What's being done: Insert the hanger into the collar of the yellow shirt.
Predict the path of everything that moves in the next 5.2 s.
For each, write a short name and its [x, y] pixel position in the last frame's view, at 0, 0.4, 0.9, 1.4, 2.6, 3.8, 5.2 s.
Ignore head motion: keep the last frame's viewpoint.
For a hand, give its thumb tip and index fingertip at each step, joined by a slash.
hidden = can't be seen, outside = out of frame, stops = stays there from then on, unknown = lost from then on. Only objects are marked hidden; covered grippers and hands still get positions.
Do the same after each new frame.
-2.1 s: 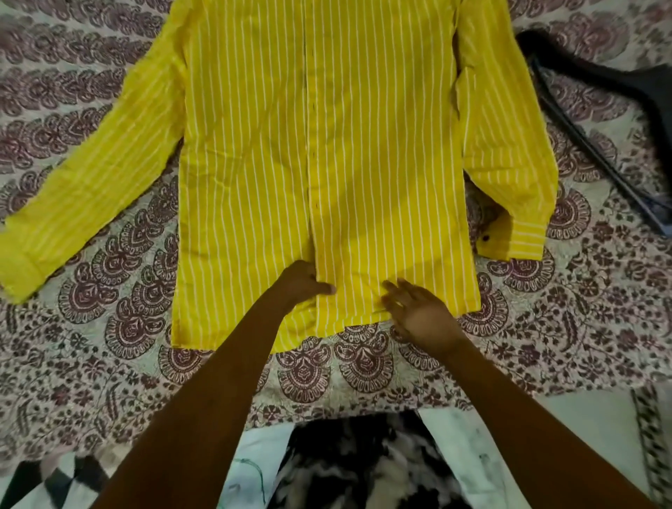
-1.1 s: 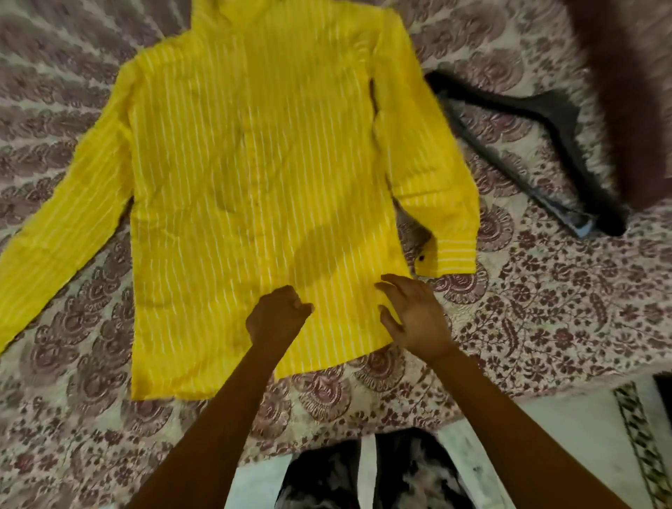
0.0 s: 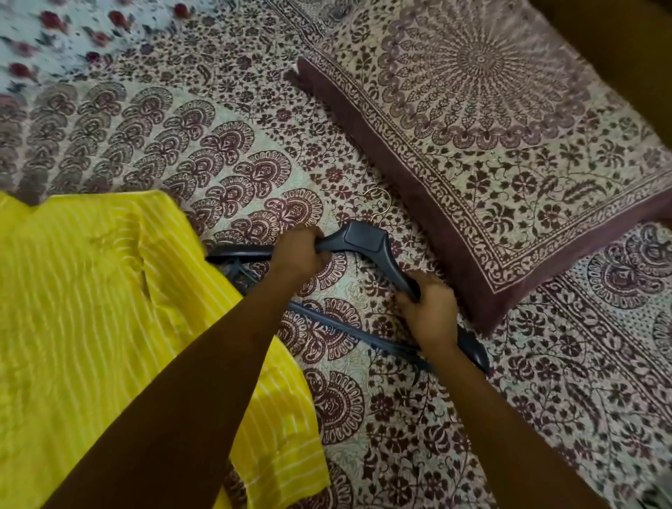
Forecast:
yellow striped shirt: [42, 399] [42, 399] [42, 399] [42, 399] [89, 412] [85, 401] [41, 442]
black clothes hanger: [352, 278] [254, 270] outside outside outside outside outside
left hand: [327, 251]/[322, 239] [208, 259]/[209, 244] outside outside outside outside outside
right hand: [403, 292]/[405, 275] [316, 265]/[319, 237] [58, 330]/[73, 284] outside outside/[9, 261] [37, 214]/[58, 185] [43, 205]/[67, 193]

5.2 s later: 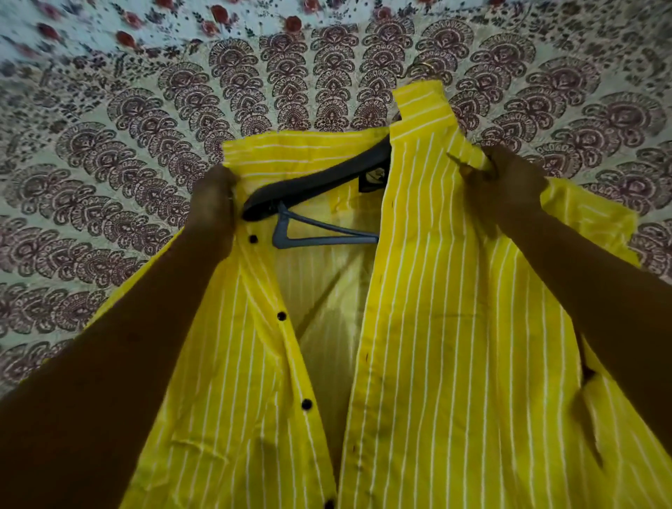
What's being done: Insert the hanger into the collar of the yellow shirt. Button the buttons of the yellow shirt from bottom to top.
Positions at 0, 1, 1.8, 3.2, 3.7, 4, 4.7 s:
yellow striped shirt: [341, 430] [340, 402] [346, 388] [350, 394] [350, 442] [349, 466] [355, 489]
left hand: [243, 175]/[250, 186] [330, 193]/[338, 177] [341, 347]/[346, 328] outside outside outside outside
right hand: [461, 164]/[474, 158] [409, 210]/[418, 182] [352, 441]/[374, 402] outside outside outside outside

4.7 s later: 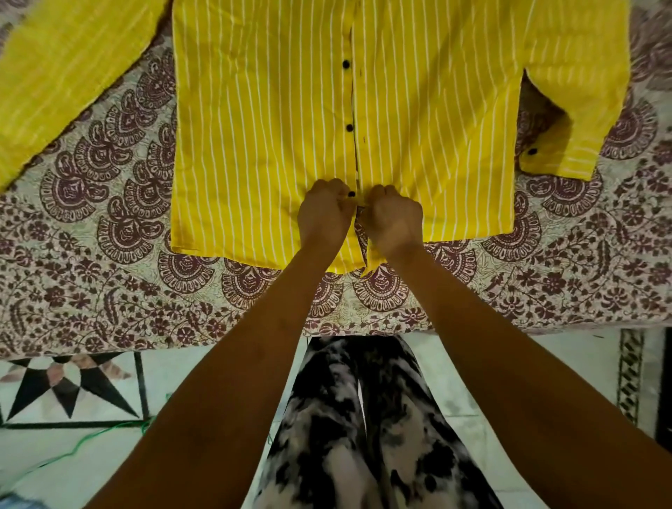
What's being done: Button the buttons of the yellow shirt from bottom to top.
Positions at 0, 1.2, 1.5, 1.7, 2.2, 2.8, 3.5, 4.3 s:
yellow striped shirt: [352, 58] [349, 63] [351, 60] [351, 58] [350, 61] [347, 61] [349, 56] [352, 21]
left hand: [351, 200]/[348, 193] [355, 190]/[359, 191] [350, 195]/[360, 196] [361, 193]/[367, 190] [353, 190]/[354, 195] [347, 188]/[348, 187] [336, 171]/[337, 162] [347, 135]/[352, 133]
right hand: [369, 202]/[379, 193] [378, 198]/[367, 196] [365, 202]/[363, 198] [359, 197]/[363, 198] [365, 200]/[362, 196] [363, 196]/[356, 195] [381, 164]/[372, 158] [373, 135]/[374, 140]

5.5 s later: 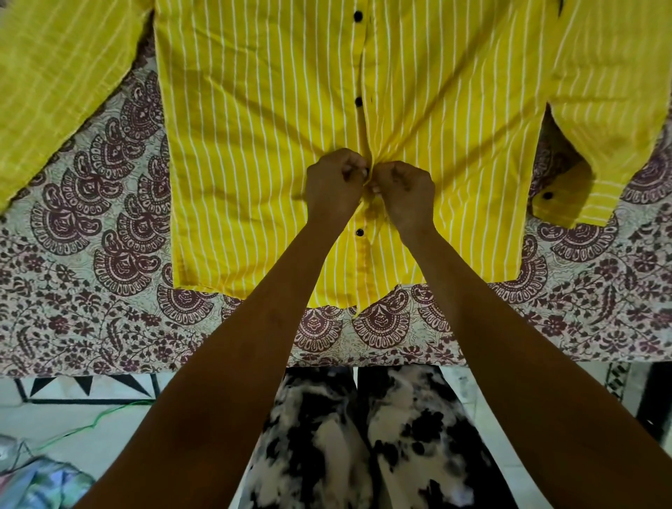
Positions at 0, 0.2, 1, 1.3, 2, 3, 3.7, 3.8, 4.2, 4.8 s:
yellow striped shirt: [362, 50] [362, 49] [359, 51] [357, 48] [358, 20] [362, 13] stops
left hand: [358, 173]/[363, 169] [354, 174]/[362, 164] [358, 165]/[357, 161] [348, 159]/[351, 152] [334, 95]/[347, 81] [359, 99]/[366, 91] [362, 98]/[366, 93] [361, 95]/[363, 91] [357, 95]/[364, 91] [358, 85]/[354, 83]
right hand: [377, 170]/[368, 178] [372, 177]/[371, 177] [370, 170]/[364, 174] [366, 171]/[361, 173] [352, 97]/[374, 88] [382, 102]/[373, 104] [381, 106]/[373, 102] [381, 103]/[370, 98] [376, 103]/[367, 98] [362, 101]/[362, 96]

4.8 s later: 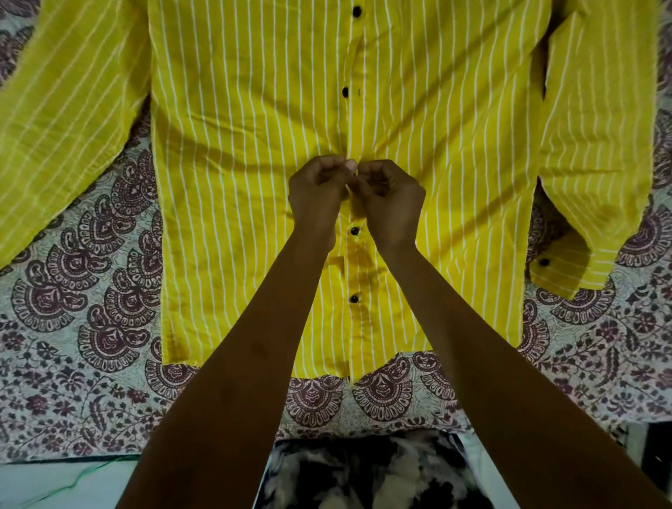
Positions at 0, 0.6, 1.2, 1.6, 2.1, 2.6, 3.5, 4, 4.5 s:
yellow striped shirt: [350, 100] [350, 103] [347, 104] [348, 104] [361, 104] stops
left hand: [352, 164]/[348, 163] [354, 170]/[354, 167] [346, 170]/[337, 162] [326, 125]/[330, 119] [355, 101]/[356, 96] [357, 93]/[358, 91] [355, 94]/[370, 86] [356, 93]/[358, 85] [354, 93]/[358, 90]
right hand: [356, 178]/[357, 173] [368, 178]/[356, 179] [361, 179]/[357, 182] [341, 125]/[361, 92] [388, 107]/[384, 106] [374, 109]/[366, 100] [369, 103]/[365, 96] [369, 101]/[368, 94] [376, 101]/[369, 98]

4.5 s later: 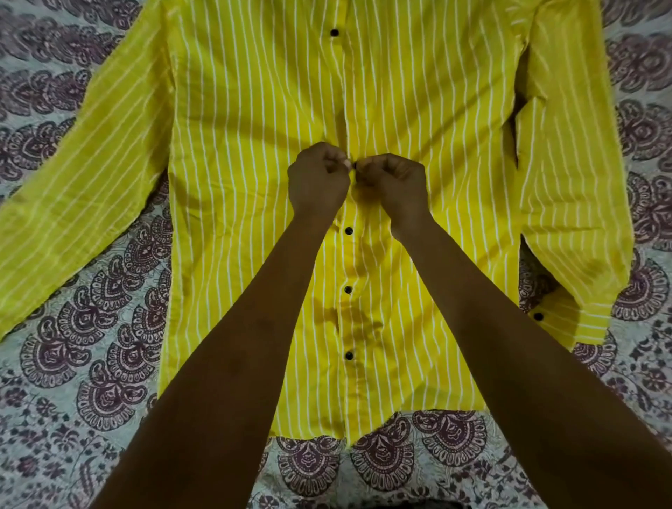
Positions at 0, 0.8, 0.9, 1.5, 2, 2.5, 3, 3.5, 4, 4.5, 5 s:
left hand: [344, 165]/[348, 162] [318, 101]/[333, 92] [321, 103]/[335, 95] [334, 112]/[340, 103] [342, 96]/[346, 95] [350, 96]/[351, 100] [349, 96]/[350, 93] [344, 110]/[351, 102] [346, 100]/[344, 98] [349, 106]/[350, 97] [342, 95]/[341, 94]
right hand: [364, 171]/[357, 170] [337, 122]/[362, 94] [341, 117]/[366, 91] [353, 100]/[366, 102] [360, 115]/[353, 107] [361, 106]/[361, 98] [361, 108]/[352, 102] [353, 113]/[353, 107] [352, 110]/[353, 106] [357, 99]/[356, 105] [356, 97]/[350, 101]

